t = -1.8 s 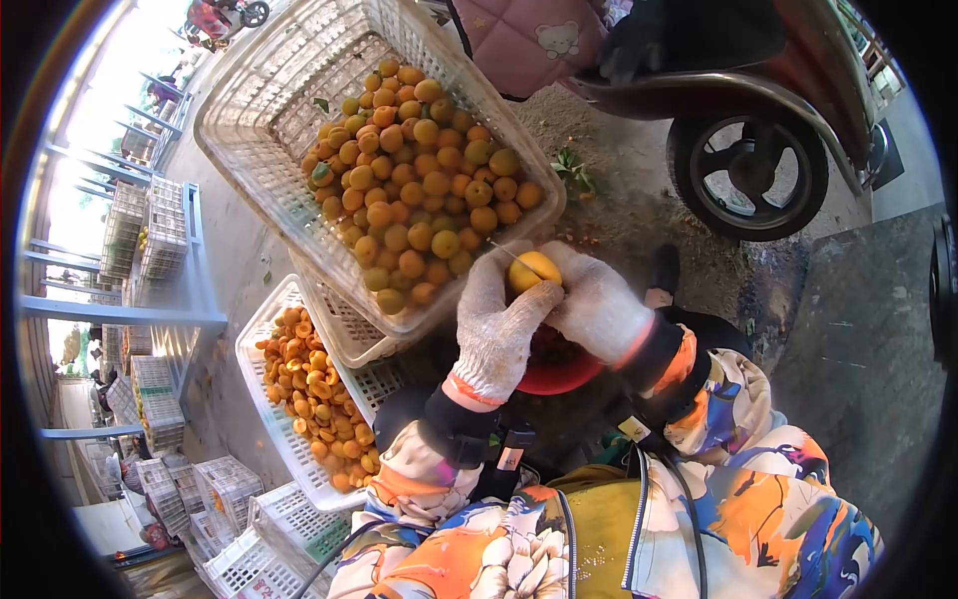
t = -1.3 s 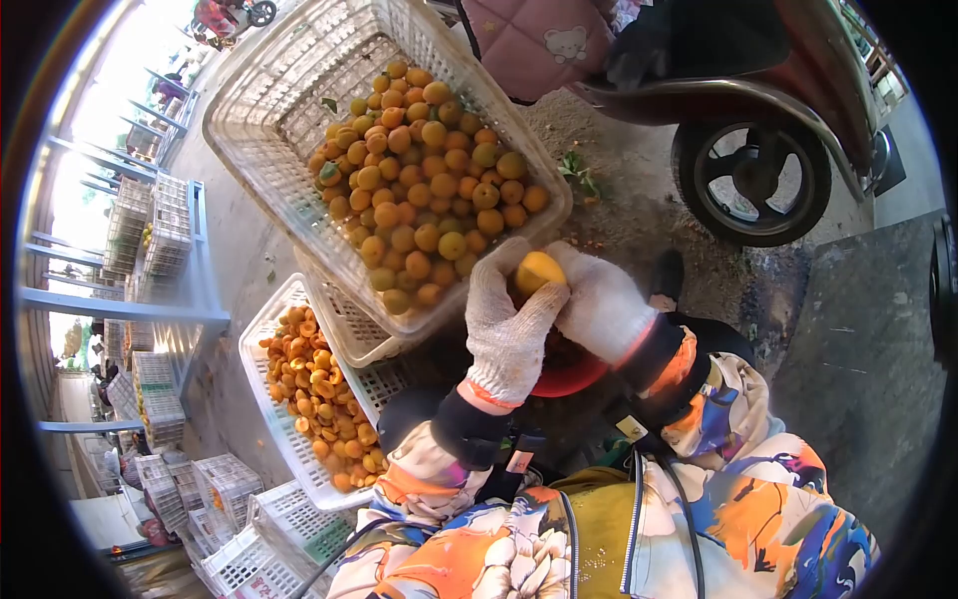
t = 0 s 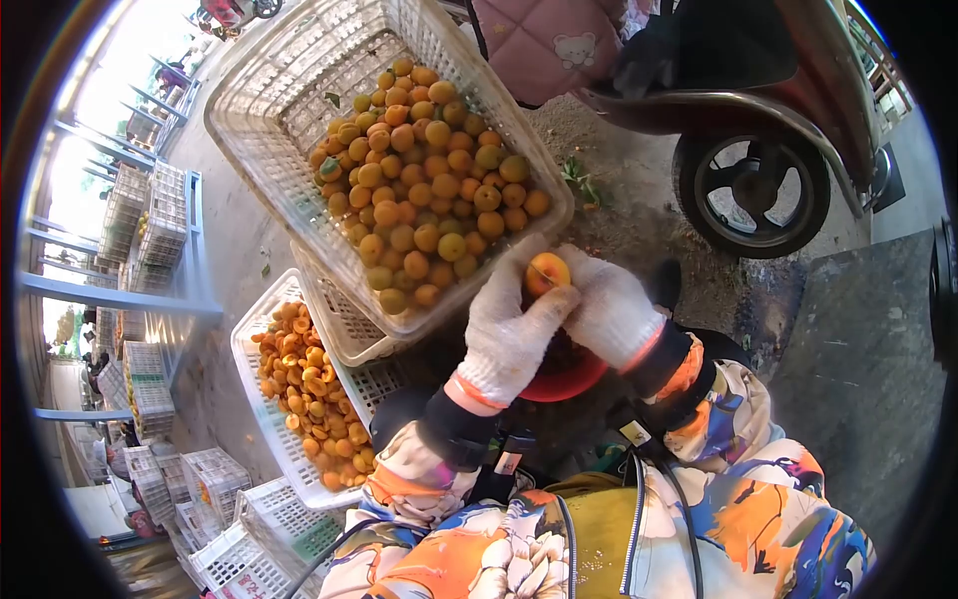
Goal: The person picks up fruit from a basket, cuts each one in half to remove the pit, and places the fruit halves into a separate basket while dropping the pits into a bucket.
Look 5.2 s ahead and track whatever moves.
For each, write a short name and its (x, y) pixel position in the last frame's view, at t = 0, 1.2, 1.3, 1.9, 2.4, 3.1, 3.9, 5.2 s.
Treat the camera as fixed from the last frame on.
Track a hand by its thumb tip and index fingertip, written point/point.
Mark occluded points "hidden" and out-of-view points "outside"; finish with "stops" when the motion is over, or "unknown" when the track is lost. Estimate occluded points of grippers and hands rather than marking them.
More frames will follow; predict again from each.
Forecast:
red-handled curved knife: (551, 279) (560, 292) (555, 303) (687, 236) (739, 194) (721, 215) (707, 359) (632, 358)
orange apricot: (548, 274) (512, 282) (519, 287) hidden hidden (523, 338) hidden (537, 417)
orange apricot half: hidden (561, 241) (550, 264) hidden hidden (500, 282) (332, 462) hidden
left hand: (560, 293)/(535, 245) (527, 300)/(521, 239) (534, 301)/(531, 263) (537, 305)/(540, 297) (542, 301)/(547, 298) (521, 296)/(517, 301) (325, 469)/(314, 438) (525, 396)/(553, 375)
right hand: (552, 295)/(547, 275) (548, 327)/(525, 295) (542, 330)/(521, 305) (678, 238)/(657, 232) (729, 220)/(709, 203) (710, 233)/(692, 223) (702, 359)/(677, 342) (583, 392)/(578, 359)

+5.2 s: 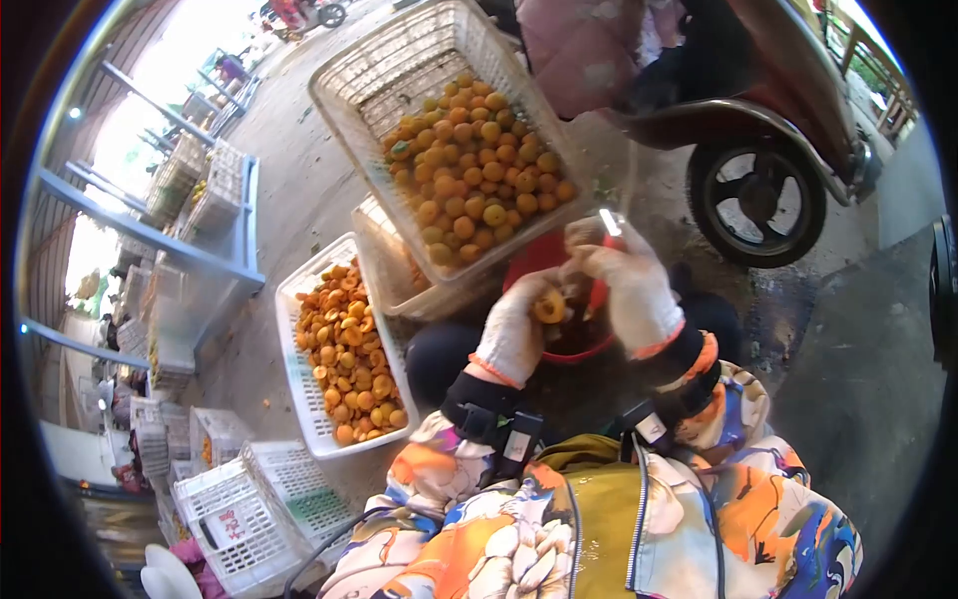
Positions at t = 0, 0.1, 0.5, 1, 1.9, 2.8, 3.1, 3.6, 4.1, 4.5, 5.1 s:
red-handled curved knife: (614, 229) (622, 227) (637, 161) (669, 164) (663, 162) (564, 248) (575, 247) (597, 193) (602, 173) (597, 180) (575, 196)
orange apricot: (549, 305) (554, 304) (552, 257) (592, 233) (594, 247) (456, 237) (410, 235) hidden hidden hidden hidden
yellow-orange apricot: hidden hidden hidden hidden hidden hidden hidden hidden (460, 185) (573, 201) (554, 194)
left hand: (541, 281)/(564, 273) (546, 291)/(561, 273) (537, 223)/(560, 232) (573, 197)/(603, 205) (582, 211)/(599, 212) (550, 211)/(557, 214) (393, 211)/(408, 214) (429, 205)/(420, 194) (462, 189)/(457, 175) (576, 220)/(560, 180) (549, 206)/(557, 175)
right hand: (580, 251)/(577, 230) (597, 250)/(589, 226) (612, 176)/(598, 155) (619, 164)/(621, 148) (642, 150)/(623, 156) (566, 252)/(557, 235) (584, 259)/(574, 248) (598, 208)/(590, 199) (600, 195)/(590, 187) (595, 197)/(577, 192) (574, 213)/(580, 219)

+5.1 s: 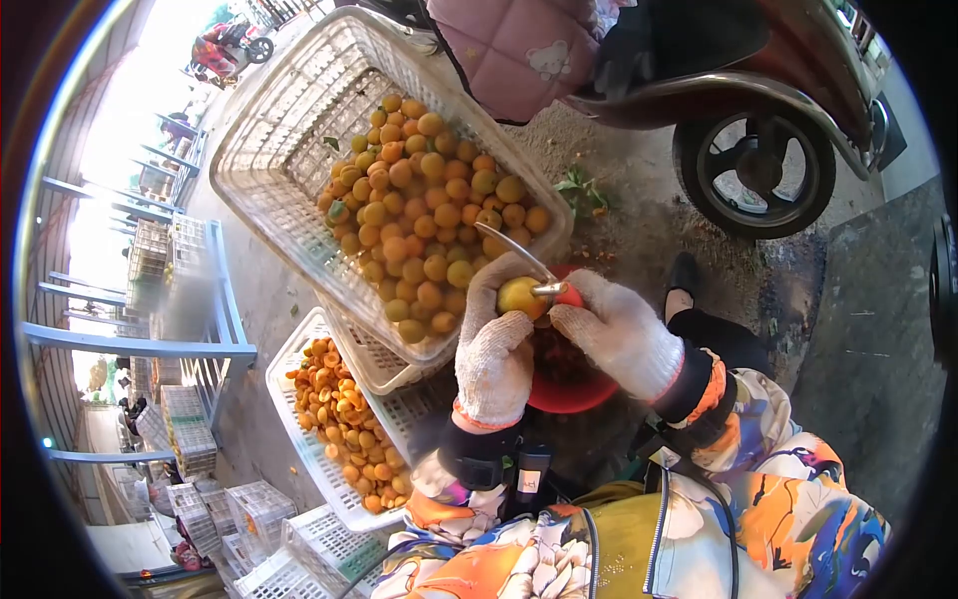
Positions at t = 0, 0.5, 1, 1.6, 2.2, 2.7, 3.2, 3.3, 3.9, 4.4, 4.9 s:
red-handled curved knife: (551, 285) (555, 294) (565, 310) (563, 310) (566, 314) (563, 296) (561, 308) (564, 299) (560, 302) stops
yellow-orange apricot: (521, 299) (525, 310) (486, 289) (492, 286) (500, 283) (537, 286) (537, 290) (540, 285) (535, 287) (524, 285) (522, 282)
left hand: (516, 327)/(520, 261) (529, 333)/(531, 272) (465, 301)/(485, 250) (476, 292)/(493, 245) (487, 283)/(507, 242) (541, 293)/(542, 251) (527, 291)/(545, 253) (530, 284)/(549, 253) (509, 271)/(545, 260) (507, 274)/(526, 255) (516, 276)/(525, 257)
right hand: (554, 315)/(563, 313) (557, 320)/(552, 327) (569, 335)/(567, 340) (572, 342)/(573, 337) (569, 346)/(574, 338) (569, 328)/(577, 322) (562, 331)/(573, 319) (562, 320)/(569, 311) (560, 326)/(573, 320) (560, 335)/(564, 325) (561, 340)/(559, 335)

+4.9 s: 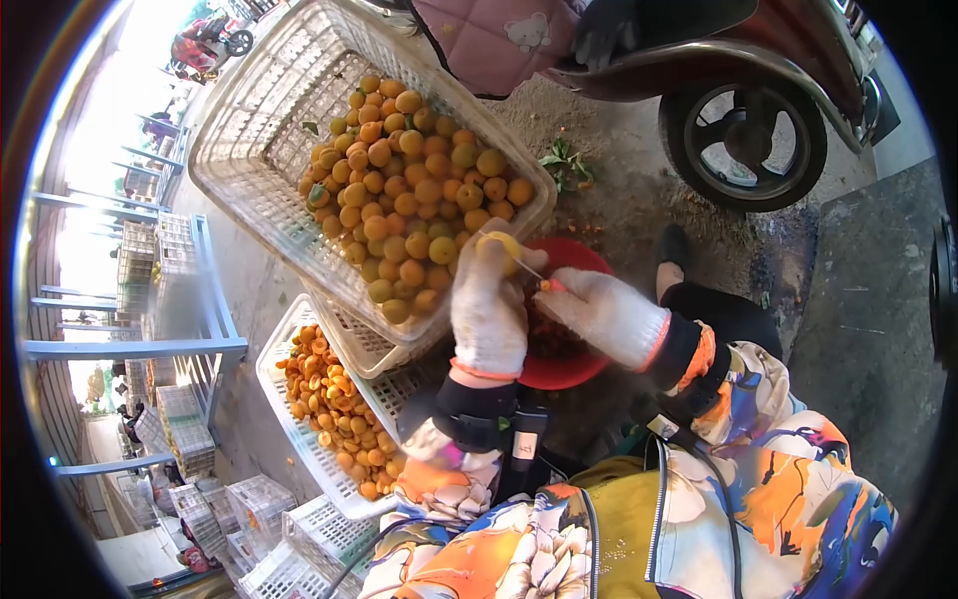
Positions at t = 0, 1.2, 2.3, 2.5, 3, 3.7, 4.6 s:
red-handled curved knife: (539, 277) (537, 274) (550, 274) (544, 273) (530, 270) (536, 277) (264, 382)
yellow-orange apricot: (501, 253) (514, 259) (539, 272) (539, 282) (531, 272) (536, 279) hidden
left hand: (495, 247)/(505, 228) (515, 256)/(512, 232) (542, 280)/(531, 248) (533, 279)/(531, 250) (533, 279)/(525, 249) (546, 288)/(531, 252) (470, 273)/(488, 252)
right hand: (545, 312)/(543, 307) (535, 300)/(548, 287) (541, 299)/(539, 263) (545, 299)/(544, 261) (545, 292)/(540, 253) (536, 300)/(536, 283) (305, 414)/(272, 379)

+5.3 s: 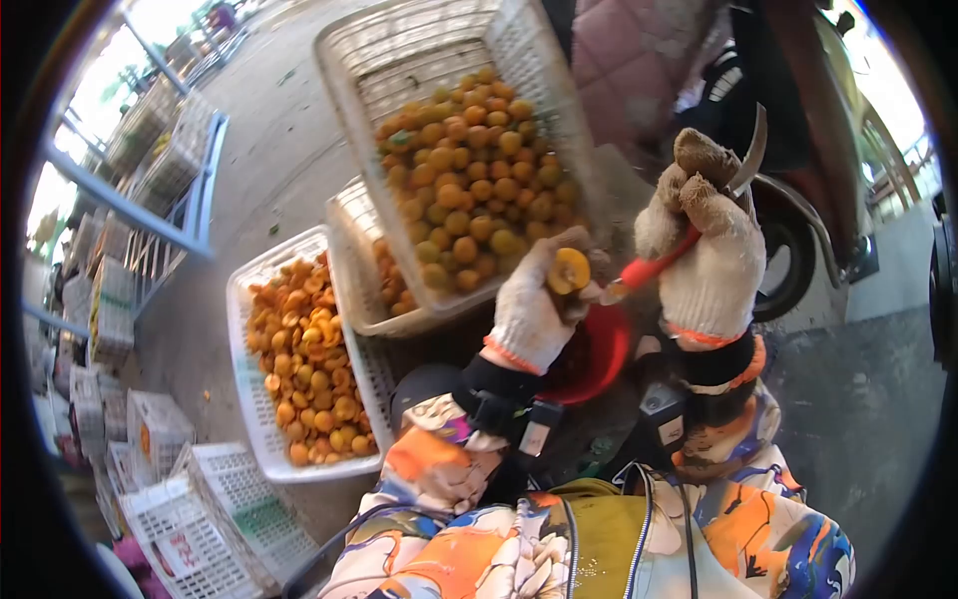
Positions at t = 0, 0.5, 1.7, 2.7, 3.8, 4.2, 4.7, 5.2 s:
red-handled curved knife: (721, 202) (730, 242) (729, 234) (749, 241) (714, 260) (760, 252) (729, 266) (718, 248)
yellow-orange apricot: (567, 271) (611, 282) (637, 286) (655, 286) (637, 272) (630, 267) (634, 285) (645, 283)
left hand: (545, 239)/(578, 237) (621, 264)/(623, 247) (646, 279)/(644, 255) (654, 254)/(670, 251) (637, 251)/(639, 239) (625, 252)/(633, 245) (631, 259)/(642, 243) (637, 260)/(644, 254)
right hand: (694, 188)/(682, 142) (674, 226)/(683, 190) (717, 211)/(711, 231) (722, 216)/(715, 222) (676, 233)/(681, 233) (728, 225)/(726, 230) (686, 237)/(693, 233) (682, 225)/(688, 227)

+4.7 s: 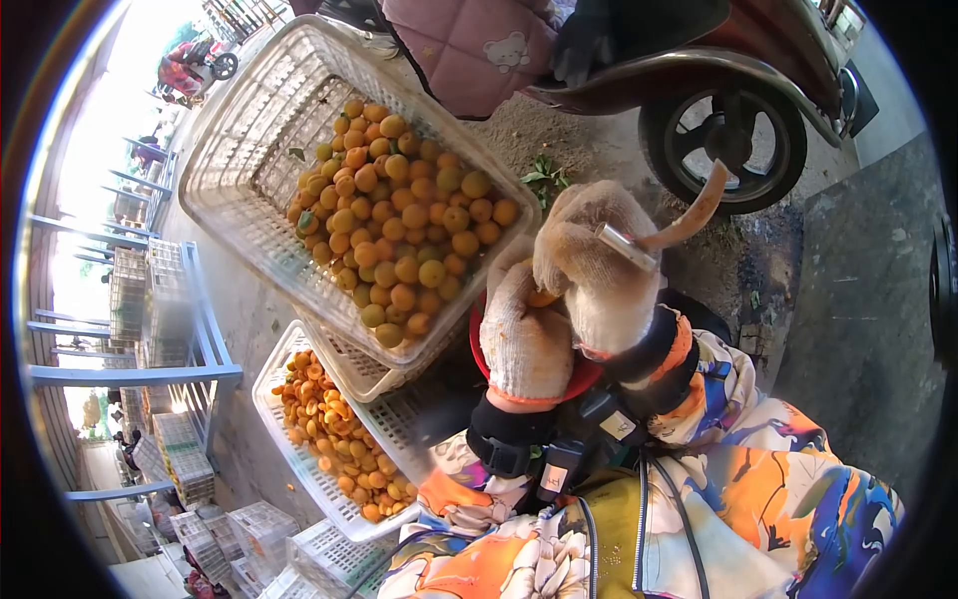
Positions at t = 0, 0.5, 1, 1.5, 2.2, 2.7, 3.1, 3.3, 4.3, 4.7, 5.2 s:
red-handled curved knife: (632, 247) (619, 214) (652, 191) (654, 216) (640, 192) (654, 196) (590, 253) (615, 226) (638, 232) (635, 206) (640, 187)
yellow-orange apricot: (540, 297) (549, 291) (559, 284) (544, 288) (552, 299) (546, 294) (553, 308) (556, 315) (548, 298) (550, 301) (543, 307)
left hand: (523, 268)/(534, 238) (534, 262)/(550, 242) (536, 264)/(559, 230) (509, 259)/(539, 240) (551, 271)/(551, 256) (505, 260)/(540, 242) (552, 280)/(539, 254) (570, 285)/(549, 252) (551, 267)/(548, 249) (545, 275)/(542, 252) (516, 266)/(544, 247)
right hand: (541, 243)/(555, 227) (547, 212)/(558, 209) (597, 174)/(596, 197) (584, 197)/(588, 217) (578, 192)/(576, 198) (575, 200)/(579, 194) (508, 264)/(521, 250) (541, 235)/(547, 231) (543, 237)/(561, 225) (566, 211)/(563, 224) (584, 198)/(585, 213)

